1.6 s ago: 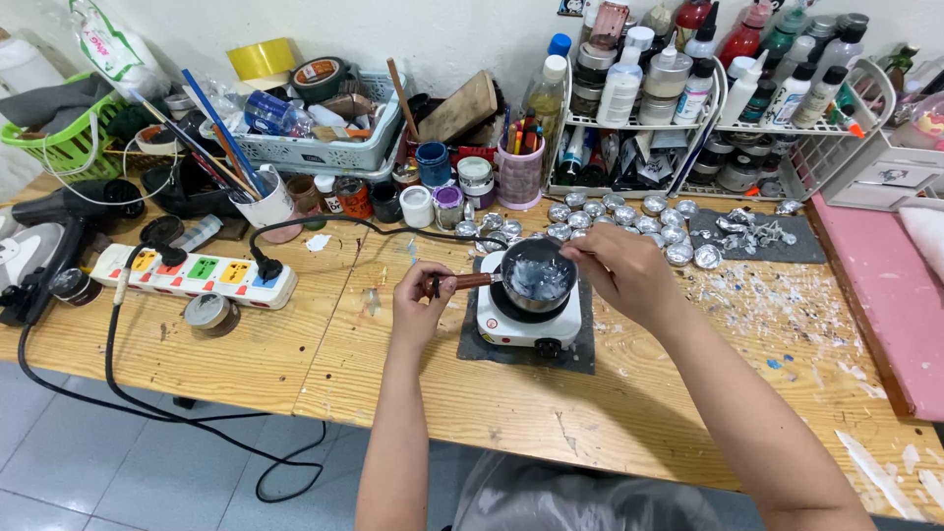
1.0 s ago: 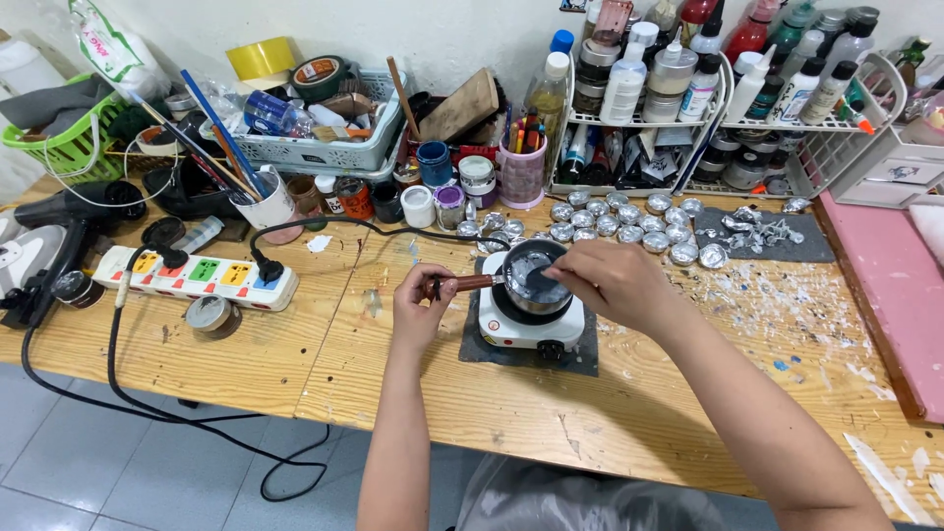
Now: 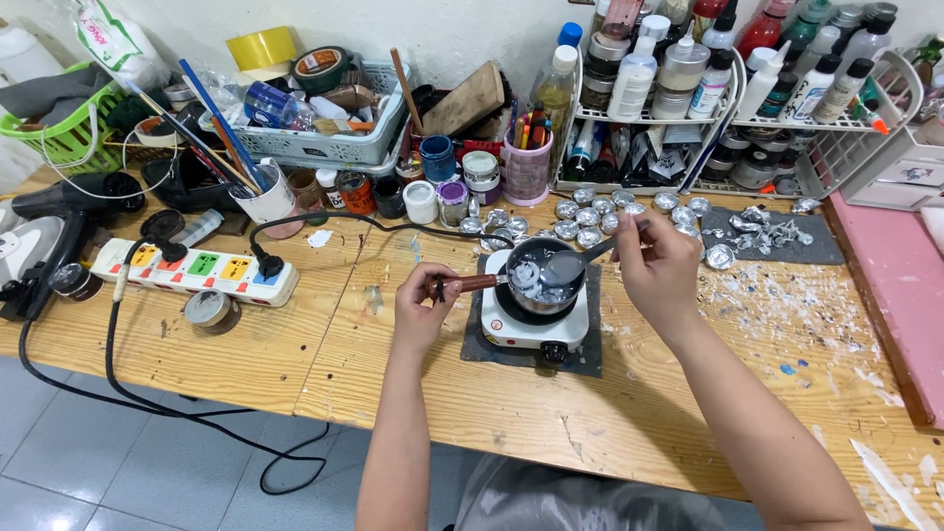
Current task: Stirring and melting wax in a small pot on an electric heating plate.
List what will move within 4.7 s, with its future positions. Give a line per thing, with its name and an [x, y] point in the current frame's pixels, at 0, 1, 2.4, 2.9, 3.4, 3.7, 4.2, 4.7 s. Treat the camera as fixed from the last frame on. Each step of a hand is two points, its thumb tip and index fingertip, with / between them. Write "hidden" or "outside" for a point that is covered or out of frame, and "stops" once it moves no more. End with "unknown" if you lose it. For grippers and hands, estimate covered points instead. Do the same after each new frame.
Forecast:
metal spoon: [587, 255] [588, 259] [572, 266] [564, 270] [563, 279] [578, 272] [601, 259] [612, 256]
right hand: [620, 218]/[618, 237] [622, 219]/[613, 242] [583, 232]/[581, 251] [576, 252]/[575, 262] [585, 271]/[581, 275] [615, 252]/[603, 267] [657, 228]/[640, 247] [669, 225]/[652, 244]

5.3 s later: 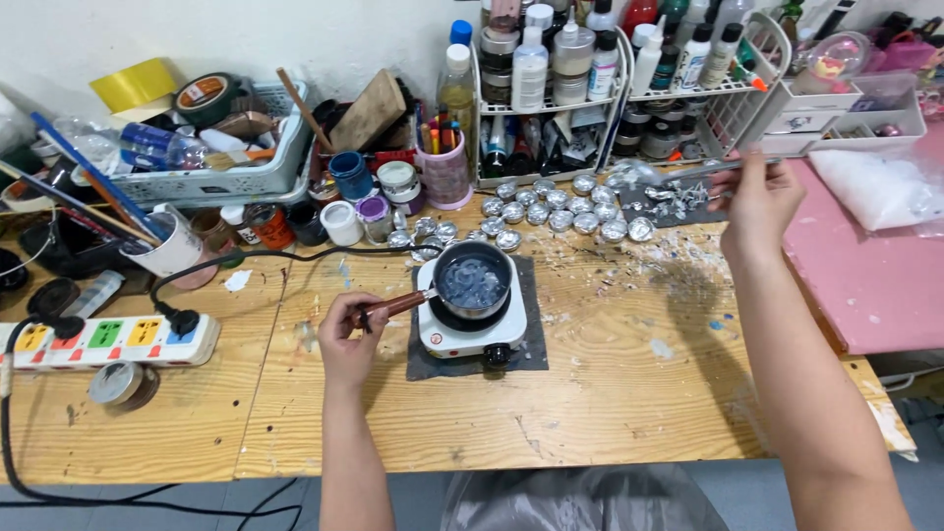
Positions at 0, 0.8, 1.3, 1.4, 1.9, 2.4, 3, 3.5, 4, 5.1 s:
metal spoon: [690, 173] [691, 178] [493, 271] [488, 271] [504, 265] [502, 269] [494, 288] [509, 271] [525, 262] [741, 181]
left hand: [386, 307]/[375, 301] [393, 305]/[382, 299] [394, 309]/[381, 304] [393, 311]/[379, 304] [388, 306]/[378, 301] [378, 286]/[376, 296] [376, 284]/[373, 296] [375, 282]/[365, 289] [378, 282]/[354, 280] [374, 287]/[358, 283]
right hand: [753, 142]/[738, 157] [762, 154]/[743, 172] [511, 271]/[511, 269] [503, 275]/[511, 270] [515, 249]/[510, 263] [531, 239]/[524, 258] [510, 270]/[508, 278] [547, 247]/[539, 260] [571, 232]/[557, 246] [780, 161]/[769, 181]

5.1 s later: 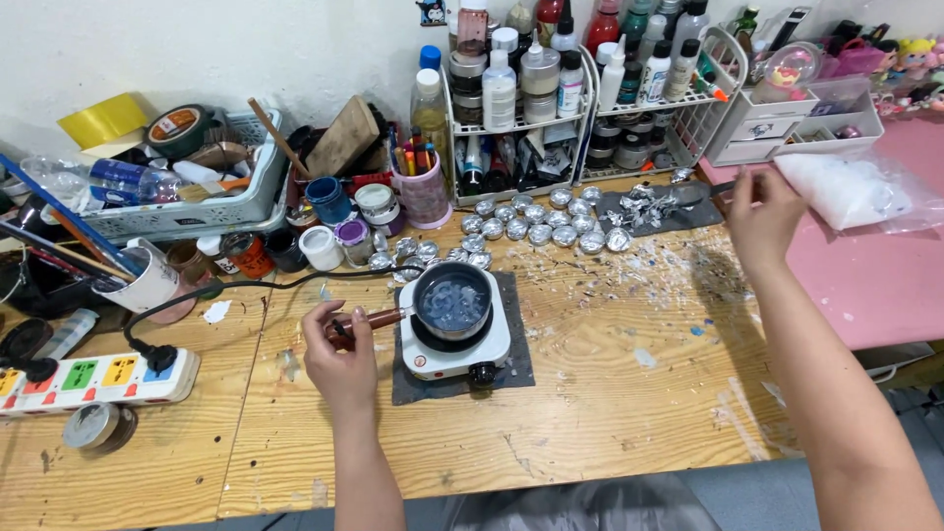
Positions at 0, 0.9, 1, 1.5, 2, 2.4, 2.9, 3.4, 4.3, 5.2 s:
metal spoon: [711, 190] [473, 281] [465, 285] [467, 287] [494, 279] [498, 276] [483, 278] [491, 288] [496, 274] [465, 282]
left hand: [359, 310]/[343, 307] [369, 311]/[354, 308] [368, 310]/[355, 309] stops
right hand: [746, 170]/[738, 190] [496, 297]/[494, 288] [488, 311]/[483, 295] [487, 303]/[491, 292] [512, 237]/[511, 258] [520, 230]/[519, 252] [508, 260]/[510, 268] [500, 264]/[500, 283] [512, 230]/[515, 250] [482, 291]/[489, 287]

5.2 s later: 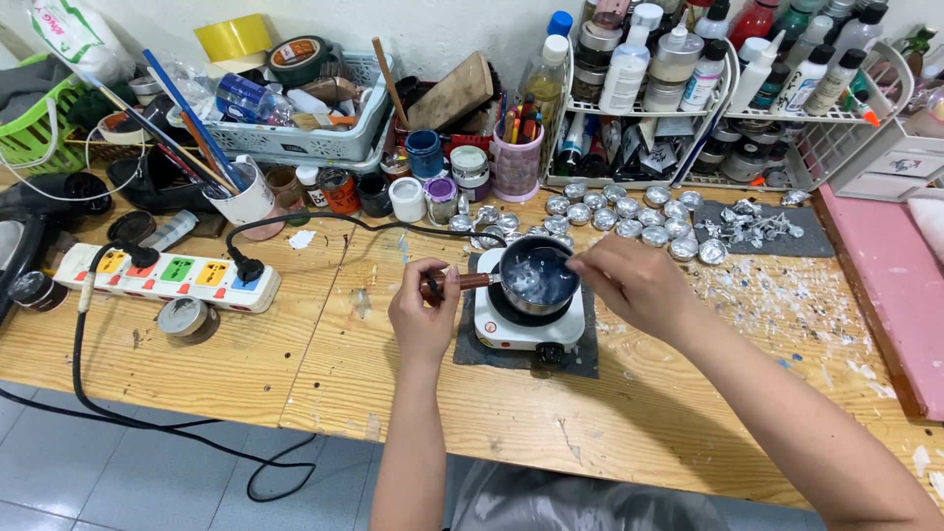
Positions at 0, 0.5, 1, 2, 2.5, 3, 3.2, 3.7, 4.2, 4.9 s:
metal spoon: [559, 258] [584, 259] [588, 247] [553, 279] [564, 283] [569, 263] [559, 259] [580, 260] [585, 248] [582, 269]
right hand: [576, 271]/[582, 269] [612, 220]/[606, 244] [626, 220]/[619, 235] [572, 292]/[575, 283] [579, 291]/[585, 280] [577, 268]/[586, 261] [576, 275]/[592, 275] [613, 223]/[604, 244] [615, 226]/[610, 237] [592, 246]/[594, 263]

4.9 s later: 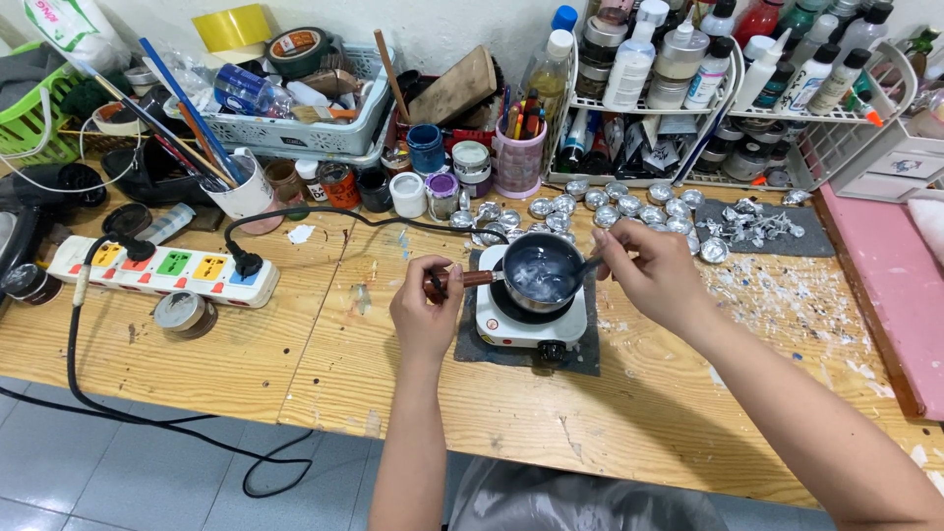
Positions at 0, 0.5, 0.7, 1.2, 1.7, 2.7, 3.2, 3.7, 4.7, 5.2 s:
metal spoon: [586, 267] [596, 250] [592, 250] [599, 247] [578, 267] [579, 274] [641, 244] [844, 211] [577, 271] [596, 261]
right hand: [596, 244]/[597, 262] [624, 215]/[618, 234] [620, 216]/[615, 234] [639, 206]/[630, 226] [612, 247]/[609, 254] [610, 266]/[603, 269] [713, 213]/[695, 232] [875, 222]/[868, 235] [585, 285]/[601, 284] [631, 224]/[622, 244]

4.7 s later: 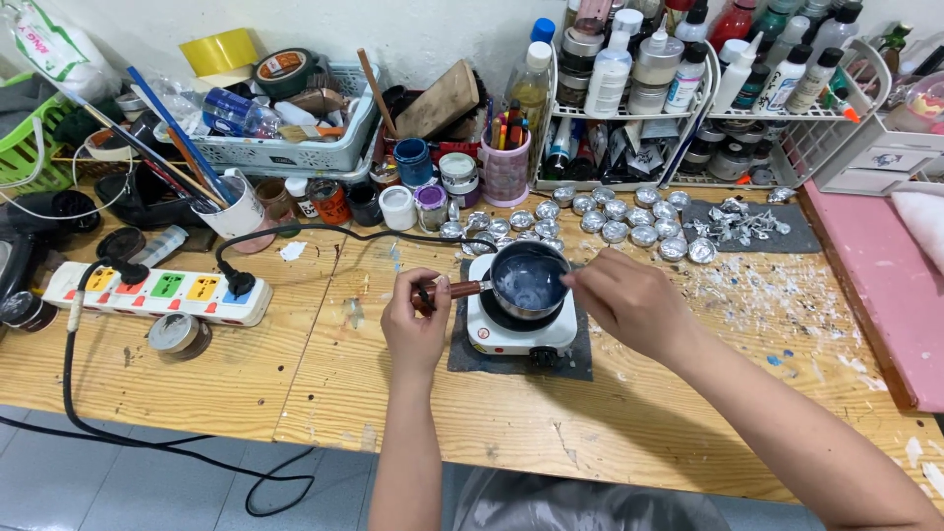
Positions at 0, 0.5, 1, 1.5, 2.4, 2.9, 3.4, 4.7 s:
metal spoon: [561, 276] [580, 265] [567, 258] [558, 262] [580, 265] [571, 264] [556, 276] [581, 262]
right hand: [569, 288]/[585, 287] [612, 227]/[605, 247] [581, 266]/[588, 268] [571, 283]/[580, 275] [612, 227]/[605, 247] [602, 229]/[596, 251] [578, 261]/[574, 271] [632, 238]/[617, 251]

